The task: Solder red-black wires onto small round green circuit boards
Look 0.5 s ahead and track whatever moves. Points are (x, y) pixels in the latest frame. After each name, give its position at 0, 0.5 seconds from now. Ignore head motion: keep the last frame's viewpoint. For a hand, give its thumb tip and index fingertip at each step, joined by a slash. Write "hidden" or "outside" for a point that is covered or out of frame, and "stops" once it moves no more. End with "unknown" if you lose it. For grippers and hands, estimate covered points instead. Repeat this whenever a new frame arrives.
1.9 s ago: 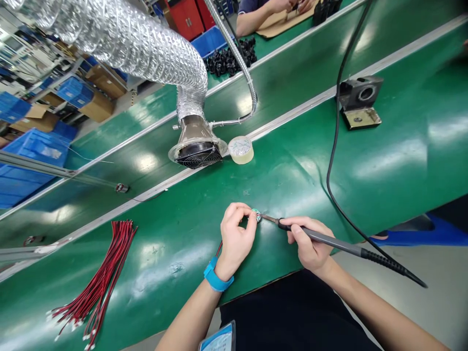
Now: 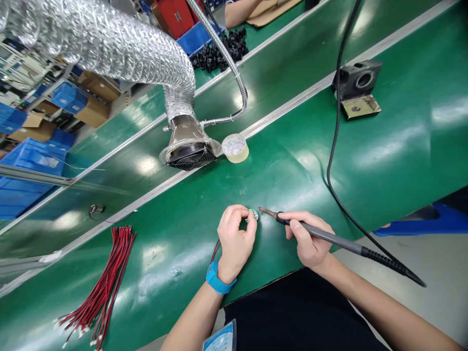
gray soldering iron: (331, 238) (299, 205)
right hand: (292, 220)/(280, 219) (282, 189)/(271, 181)

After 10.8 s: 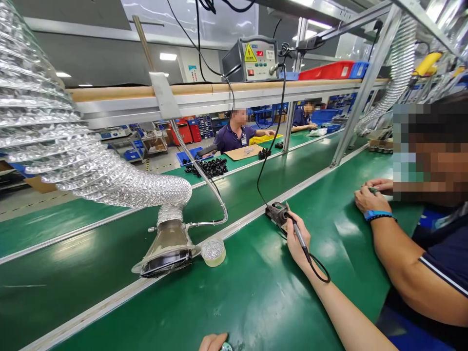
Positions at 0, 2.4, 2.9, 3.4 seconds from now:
gray soldering iron: (299, 235) (279, 244) stops
right hand: (289, 221)/(289, 213) (265, 233)/(261, 229) stops

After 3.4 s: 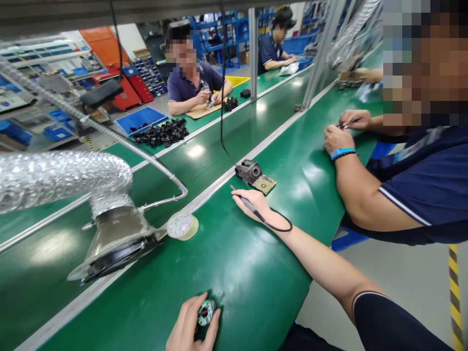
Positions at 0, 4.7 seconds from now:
gray soldering iron: (249, 205) (223, 191)
right hand: (235, 197)/(232, 195) (216, 189)/(213, 180)

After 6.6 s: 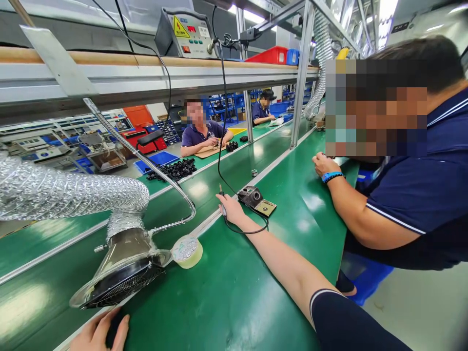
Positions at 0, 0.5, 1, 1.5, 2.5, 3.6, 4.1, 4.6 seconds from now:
gray soldering iron: (223, 207) (226, 204) (233, 197) (234, 188) (229, 217) (231, 288) (231, 294) outside
round green circuit board: (254, 173) (254, 173) (254, 173) (243, 182) hidden outside hidden hidden
right hand: (217, 207)/(217, 198) (219, 203)/(220, 194) (232, 195)/(230, 185) (233, 191)/(230, 178) (222, 219)/(217, 208) (218, 285)/(207, 271) (219, 290)/(210, 275) outside/(196, 333)

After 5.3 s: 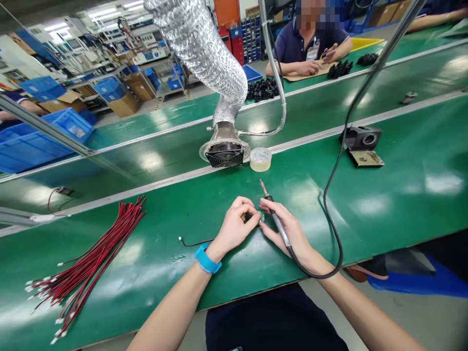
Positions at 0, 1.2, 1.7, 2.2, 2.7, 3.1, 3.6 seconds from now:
gray soldering iron: (280, 227) (333, 238) (333, 239) (338, 238) (333, 237) (338, 240) (324, 208)
red-black wire with white connector: (199, 243) (203, 240) (203, 239) stops
right hand: (263, 221)/(261, 201) (297, 225)/(286, 223) (295, 223)/(285, 221) (301, 222)/(289, 221) (296, 222)/(284, 222) (300, 222)/(288, 220) (301, 190)/(294, 182)

